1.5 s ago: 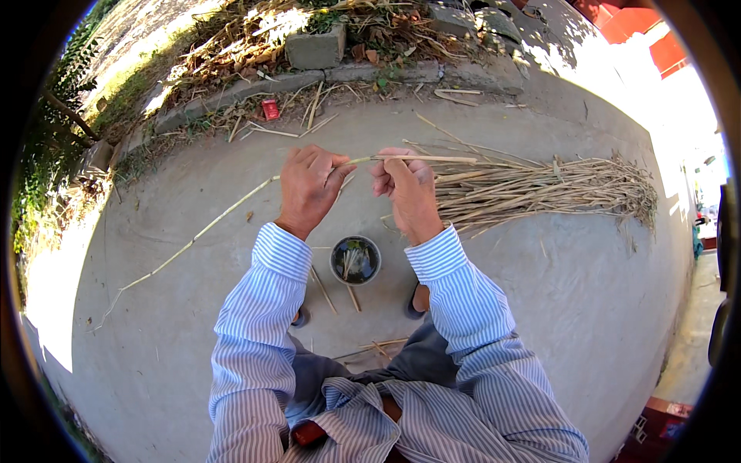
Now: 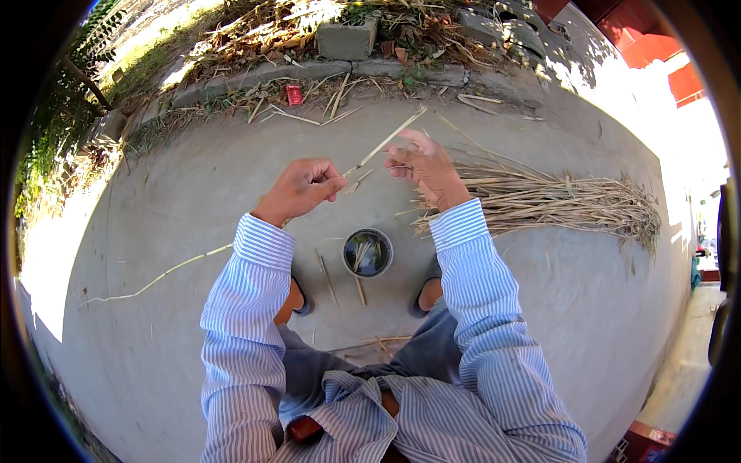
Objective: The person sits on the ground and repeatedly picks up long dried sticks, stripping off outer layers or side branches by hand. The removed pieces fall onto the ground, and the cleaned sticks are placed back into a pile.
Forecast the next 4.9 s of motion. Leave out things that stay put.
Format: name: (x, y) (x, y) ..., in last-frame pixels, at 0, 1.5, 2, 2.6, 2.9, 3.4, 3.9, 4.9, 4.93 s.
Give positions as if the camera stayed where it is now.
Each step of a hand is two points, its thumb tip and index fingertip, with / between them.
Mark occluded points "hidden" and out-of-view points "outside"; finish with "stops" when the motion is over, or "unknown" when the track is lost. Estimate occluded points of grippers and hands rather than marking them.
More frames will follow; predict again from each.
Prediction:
long thin dried reed stick: (249, 237) (190, 256) (175, 248) (163, 320) (154, 348) (133, 337) stops
left hand: (345, 182)/(337, 188) (341, 193)/(334, 187) (276, 214)/(279, 211) (201, 323)/(201, 317) (212, 327)/(212, 322) (335, 225)/(335, 216) (363, 265)/(358, 250) (358, 167)/(354, 161) (359, 173)/(355, 168)
right hand: (396, 145)/(392, 142) (412, 135)/(409, 127) (360, 191)/(363, 191) (504, 189)/(497, 183) (482, 254)/(476, 257) (459, 250)/(457, 252) (479, 256)/(477, 256) (494, 235)/(490, 240) (493, 235)/(489, 240)

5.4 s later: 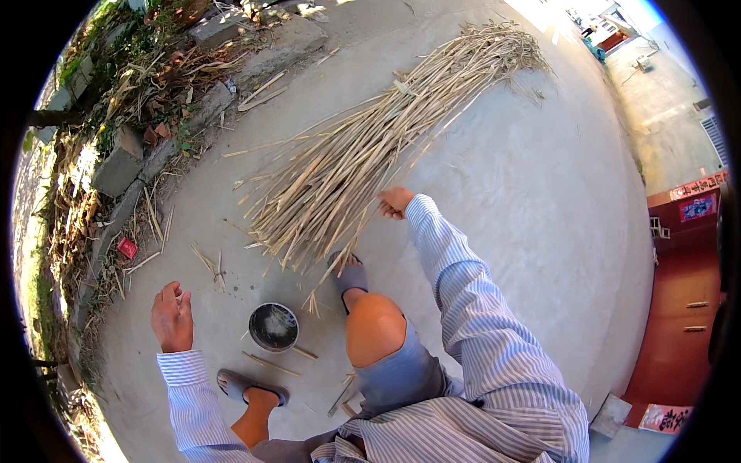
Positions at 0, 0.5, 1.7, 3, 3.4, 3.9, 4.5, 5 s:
long thin dried reed stick: (399, 183) (224, 257) (176, 276) (171, 286) (168, 283) (162, 275) (176, 262) (171, 261)
left hand: (186, 296)/(176, 286) (186, 307)/(173, 301) (163, 332)/(147, 329) (140, 337)/(146, 334) (167, 319)/(153, 311) (141, 334)/(131, 331) (132, 329)/(127, 326) (143, 350)/(136, 355)
right hand: (380, 195)/(381, 206) (216, 229)/(217, 243) (221, 177)/(241, 189) (180, 245)/(182, 238) (171, 262)/(174, 253) (175, 238)/(188, 233) (170, 253)/(182, 247) (202, 188)/(216, 186)

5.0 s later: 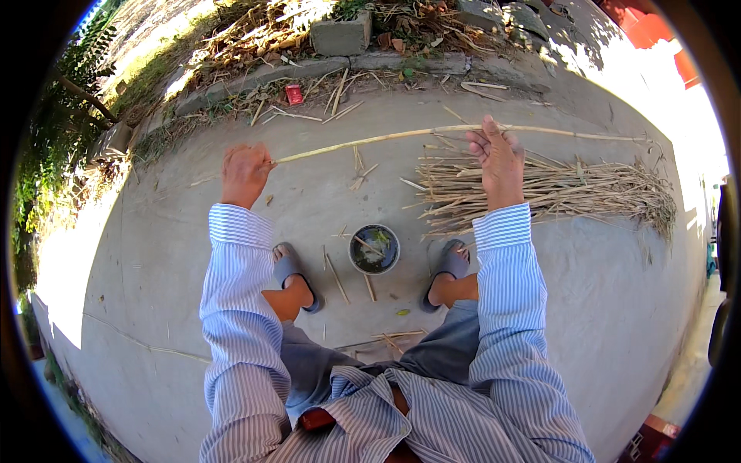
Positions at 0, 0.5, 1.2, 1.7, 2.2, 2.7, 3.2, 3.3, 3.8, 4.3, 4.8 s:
long thin dried reed stick: (423, 131) (416, 137) (425, 137) (416, 139) (425, 142) (423, 144) (415, 141) (413, 142) (411, 144) (410, 140) (418, 145)
left hand: (284, 163)/(272, 159) (334, 159)/(330, 157) (355, 158)/(353, 159) (339, 155)/(329, 145) (331, 139)/(323, 136) (354, 170)/(346, 158) (342, 165)/(339, 165) (330, 151)/(328, 153) (351, 175)/(349, 173) (344, 162)/(339, 158) (279, 138)/(269, 136)
right hand: (485, 118)/(479, 124) (456, 125)/(450, 127) (450, 125)/(443, 125) (458, 121)/(454, 128) (448, 125)/(444, 133) (434, 132)/(431, 135) (453, 125)/(445, 128) (453, 125)/(444, 127) (451, 125)/(441, 125) (452, 126)/(443, 124) (452, 126)/(448, 131)

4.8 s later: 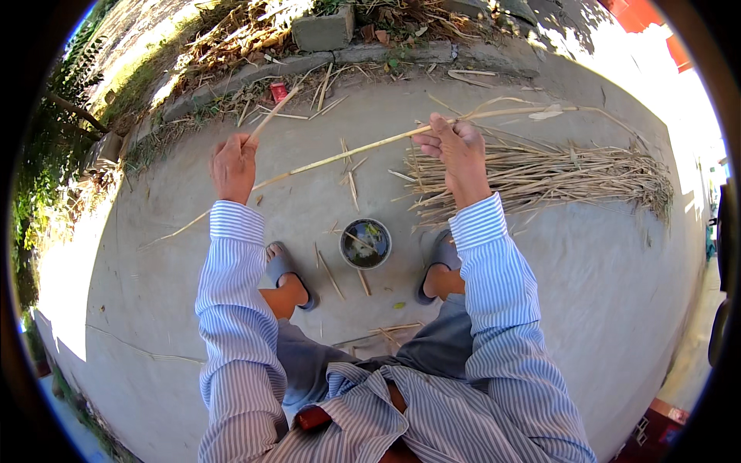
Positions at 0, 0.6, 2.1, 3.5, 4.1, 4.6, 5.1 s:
long thin dried reed stick: (399, 137) (384, 135) (320, 146) (343, 147) (331, 176) (307, 170) (304, 197)
left hand: (260, 138)/(250, 137) (335, 160)/(328, 152) (335, 154)/(330, 138) (339, 149)/(329, 144) (366, 162)/(358, 153) (340, 153)/(332, 150) (319, 197)/(312, 194)
right hand: (434, 114)/(431, 120) (425, 111)/(421, 117) (439, 114)/(438, 115) (396, 127)/(392, 127) (396, 125)/(400, 142) (381, 142)/(388, 147) (459, 105)/(448, 104)

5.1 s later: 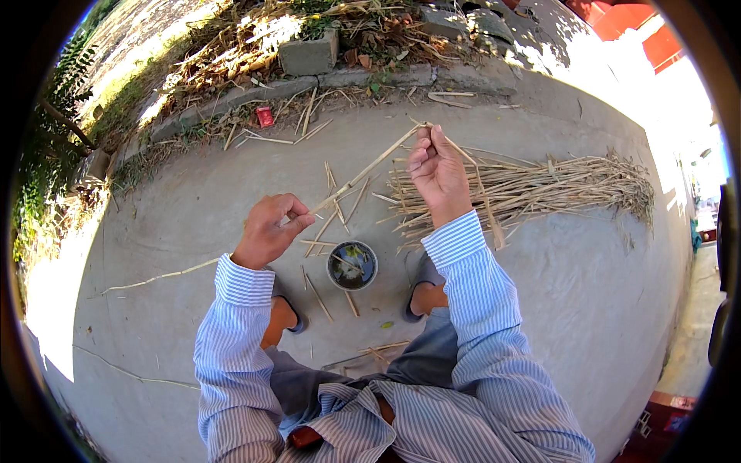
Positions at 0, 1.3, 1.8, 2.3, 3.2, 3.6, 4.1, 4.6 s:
long thin dried reed stick: (295, 220) (249, 216) (263, 217) (260, 215) (273, 198) (273, 195) (269, 184) (273, 184)
left hand: (310, 220)/(302, 217) (285, 200)/(275, 200) (315, 196)/(308, 190) (233, 171)/(222, 167) (280, 191)/(275, 183) (286, 193)/(278, 188) (290, 183)/(284, 177) (264, 163)/(265, 165)
right hand: (440, 129)/(430, 127) (361, 146)/(363, 128) (353, 160)/(350, 168) (368, 153)/(366, 162) (385, 141)/(381, 141) (385, 137)/(381, 146) (395, 134)/(391, 147) (400, 134)/(396, 144)

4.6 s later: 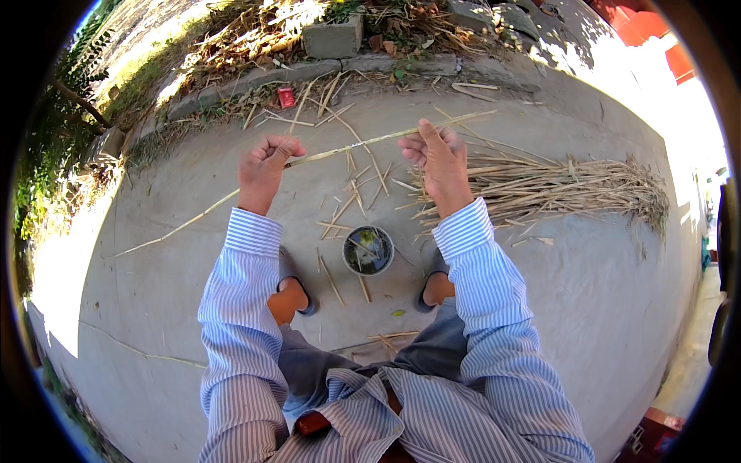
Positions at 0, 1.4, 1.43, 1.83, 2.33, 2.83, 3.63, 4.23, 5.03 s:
long thin dried reed stick: (295, 162) (277, 199) (277, 199) (276, 226) (285, 188) (284, 194) (272, 201) (285, 211) (282, 193)
left hand: (287, 141)/(287, 144) (367, 162)/(366, 157) (366, 159)/(366, 156) (358, 162)/(359, 163) (340, 167)/(337, 165) (347, 163)/(342, 164) (328, 174)/(322, 177) (340, 148)/(340, 152) (337, 165)/(328, 165)
right hand: (427, 119)/(422, 130) (398, 136)/(381, 141) (398, 136)/(381, 141) (385, 139)/(371, 145) (444, 119)/(426, 123) (383, 150)/(375, 148) (394, 132)/(388, 136) (389, 137)/(377, 149) (395, 132)/(388, 149)

